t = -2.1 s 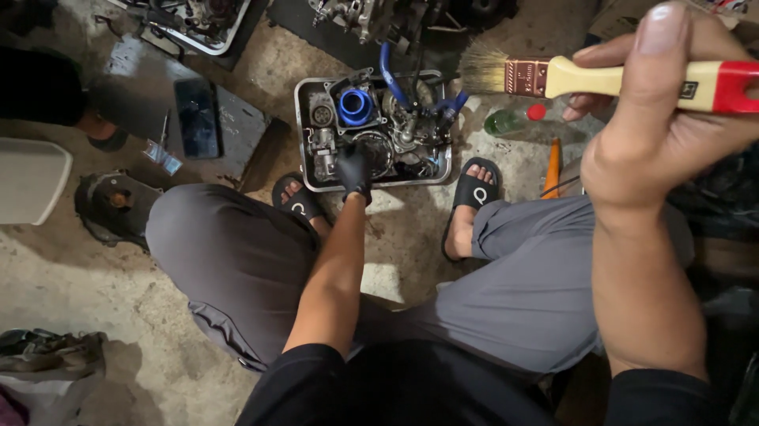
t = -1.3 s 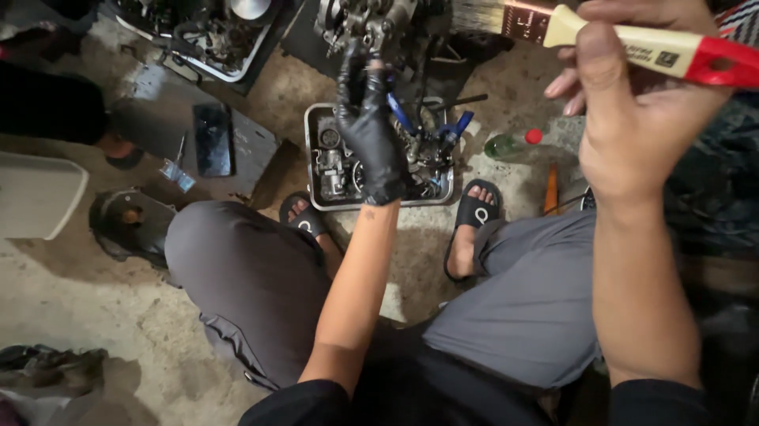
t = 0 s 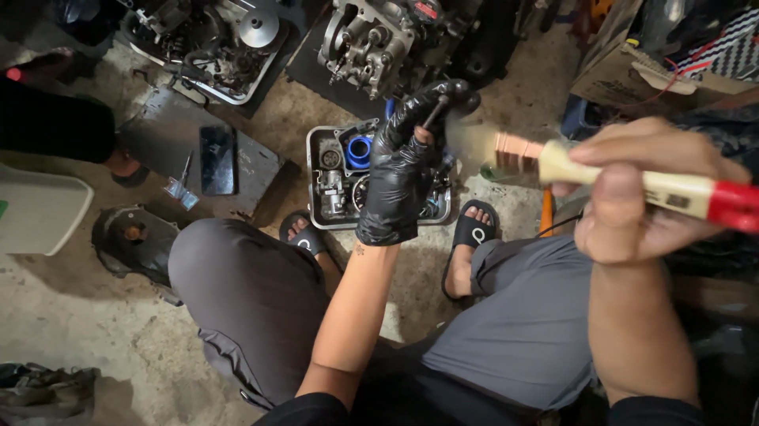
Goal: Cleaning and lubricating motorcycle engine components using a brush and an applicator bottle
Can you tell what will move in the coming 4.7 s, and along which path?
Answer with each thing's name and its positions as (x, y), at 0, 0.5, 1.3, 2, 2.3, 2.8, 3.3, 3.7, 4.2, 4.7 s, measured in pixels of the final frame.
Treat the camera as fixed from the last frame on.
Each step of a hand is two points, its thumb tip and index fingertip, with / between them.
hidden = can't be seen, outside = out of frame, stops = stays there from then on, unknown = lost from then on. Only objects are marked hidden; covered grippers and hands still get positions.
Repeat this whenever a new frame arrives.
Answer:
paintbrush with cream and red handle: (599, 174) (577, 202) (617, 149) (633, 161) (622, 127) (609, 109) (603, 110) (599, 104) (600, 90) (594, 117)
long dark bolt: (434, 114) (432, 113) (450, 120) (459, 119) (464, 117) (471, 114) (467, 113) (465, 112) (461, 111) (451, 105)
left hand: (425, 126)/(442, 92) (427, 124)/(443, 101) (454, 134)/(454, 96) (442, 129)/(453, 99) (453, 136)/(433, 103) (466, 127)/(449, 99) (459, 136)/(435, 102) (470, 132)/(452, 91) (467, 131)/(434, 90) (443, 139)/(440, 98)
right hand: (617, 170)/(587, 155) (561, 177)/(550, 180) (652, 123)/(630, 129) (699, 140)/(660, 153) (662, 102)/(626, 118) (640, 71)/(626, 94) (619, 79)/(612, 95) (608, 71)/(612, 90) (602, 56)/(602, 76) (613, 85)/(606, 103)

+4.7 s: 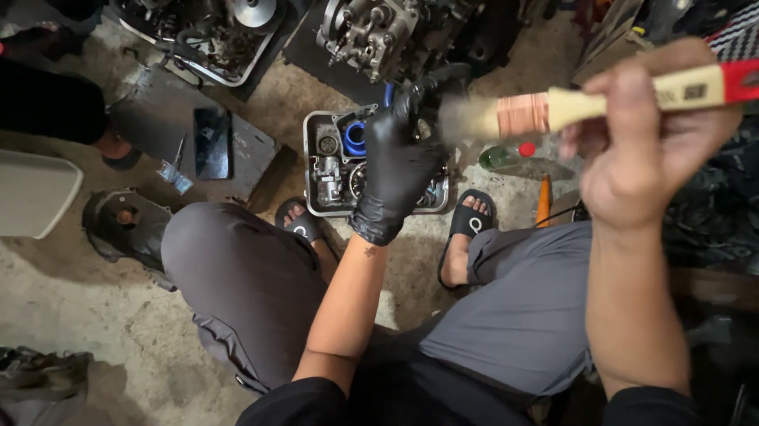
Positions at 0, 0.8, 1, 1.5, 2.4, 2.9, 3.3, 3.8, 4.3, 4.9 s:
paintbrush with cream and red handle: (605, 102) (511, 82) (472, 99) (442, 109) (539, 179) (566, 162) (601, 148) (611, 118) (621, 109) (609, 125)
long dark bolt: (455, 89) (440, 80) (425, 72) (400, 68) (411, 80) (424, 87) (435, 92) hidden hidden (431, 84)
left hand: (446, 126)/(443, 82) (440, 102)/(425, 69) (414, 113)/(403, 80) (400, 85)/(393, 52) (400, 89)/(422, 65) (417, 103)/(434, 66) (435, 112)/(416, 75) (458, 127)/(441, 85) (480, 135)/(453, 82) (432, 89)/(435, 76)
right hand: (627, 68)/(617, 88) (479, 89)/(500, 77) (455, 103)/(462, 94) (447, 115)/(424, 119) (524, 148)/(513, 168) (550, 128)/(528, 152) (633, 133)/(600, 144) (653, 93)/(612, 105) (660, 70)/(637, 93) (651, 102)/(618, 115)

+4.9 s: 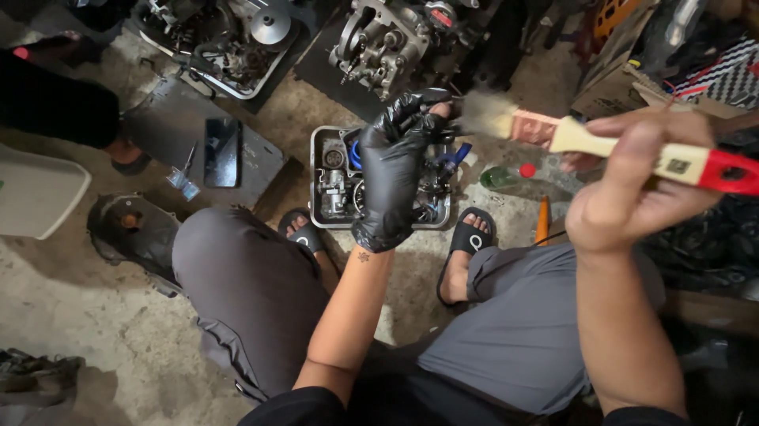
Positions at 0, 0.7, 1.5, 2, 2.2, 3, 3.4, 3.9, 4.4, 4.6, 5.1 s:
paintbrush with cream and red handle: (611, 147) (574, 159) (594, 156) (587, 159) (599, 149) (613, 110) (498, 152) (502, 148) (503, 142) (501, 141) (490, 129)
long dark bolt: (444, 103) (453, 98) (446, 96) (458, 104) (462, 108) (454, 102) (451, 99) (459, 107) (455, 107) (454, 106) (455, 112)
left hand: (445, 107)/(448, 96) (441, 127)/(445, 104) (443, 115)/(456, 109) (455, 123)/(456, 102) (461, 119)/(470, 99) (419, 102)/(426, 94) (436, 110)/(455, 101) (446, 122)/(455, 106) (450, 132)/(451, 108) (453, 130)/(457, 114) (451, 126)/(453, 109)
right hand: (649, 127)/(619, 138) (580, 146)/(578, 147) (606, 140)/(596, 140) (593, 150)/(589, 142) (596, 133)/(602, 124) (623, 79)/(594, 98) (462, 134)/(455, 135) (464, 134)/(462, 149) (468, 135)/(467, 145) (472, 127)/(473, 140) (466, 125)/(468, 134)

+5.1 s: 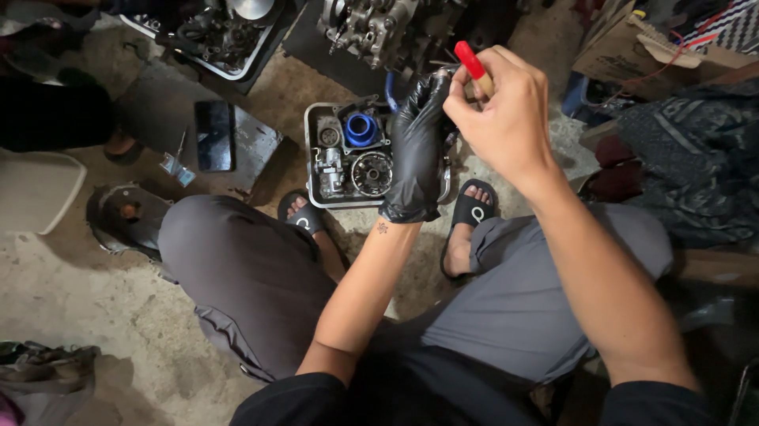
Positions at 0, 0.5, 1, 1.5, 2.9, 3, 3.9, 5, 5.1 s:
paintbrush with cream and red handle: (486, 86) (466, 107) (471, 124) (479, 125) (479, 130) (477, 131) (468, 109) stops
long dark bolt: (448, 71) (420, 107) hidden hidden hidden hidden hidden (409, 101) (409, 101)
left hand: (445, 87)/(447, 69) (422, 109)/(414, 98) (422, 128)/(412, 109) (412, 131)/(413, 112) (408, 140)/(414, 113) (406, 145)/(403, 153) (420, 124)/(407, 112) (407, 108)/(405, 96) (405, 110)/(406, 97)
right hand: (461, 83)/(463, 93) (436, 108)/(432, 99) (441, 132)/(435, 114) (451, 123)/(438, 117) (439, 149)/(444, 136) (440, 146)/(451, 140) (430, 135)/(437, 111) (415, 107)/(418, 107) (415, 108)/(417, 109)

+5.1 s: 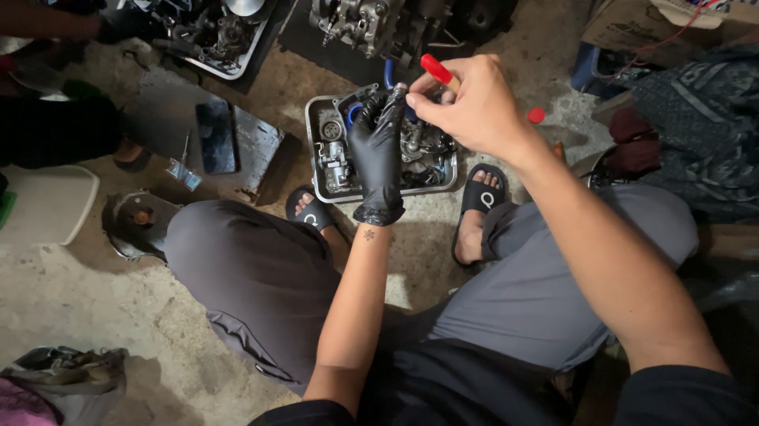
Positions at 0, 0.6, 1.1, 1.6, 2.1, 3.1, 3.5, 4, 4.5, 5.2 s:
paintbrush with cream and red handle: (466, 92) (457, 88) (461, 82) (455, 84) (435, 105) (422, 126) (426, 119) (435, 115) (452, 89) (446, 91)
left hand: (402, 100)/(401, 86) (412, 101)/(412, 88) (414, 106)/(414, 93) (414, 105)/(419, 103) (374, 100)/(391, 116) (374, 143)/(387, 147) (387, 131)/(396, 138) (397, 124)/(406, 131) (406, 113)/(412, 109) (414, 111)/(413, 98)
right hand: (410, 98)/(413, 99) (425, 82)/(441, 94) (420, 91)/(424, 95) (430, 86)/(438, 86) (404, 108)/(405, 115) (393, 141)/(396, 142) (396, 127)/(394, 130) (415, 118)/(414, 128) (409, 97)/(421, 104) (416, 101)/(420, 104)

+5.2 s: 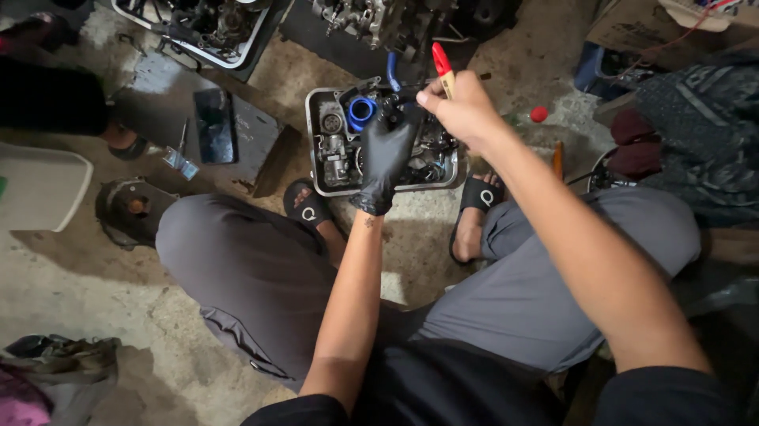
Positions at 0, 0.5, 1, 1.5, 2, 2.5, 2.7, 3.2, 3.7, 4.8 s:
paintbrush with cream and red handle: (451, 88) (460, 84) (528, 76) (554, 67) (544, 67) (538, 74) (538, 71) (548, 88) (527, 93) (513, 86)
left hand: (417, 107)/(416, 94) (386, 110)/(383, 100) (369, 178)/(371, 179) (382, 190)/(375, 188) (368, 170)/(368, 168) (389, 181)/(390, 183) (372, 164)/(373, 171) (229, 96)/(225, 107) (239, 110)/(208, 122) (321, 170)/(317, 177)
right hand: (420, 97)/(424, 99) (440, 84)/(449, 86) (478, 53)/(501, 67) (502, 33)/(545, 75) (493, 39)/(533, 71) (487, 46)/(515, 69) (488, 41)/(520, 68) (486, 54)/(511, 75) (473, 64)/(486, 74) (462, 60)/(480, 71)

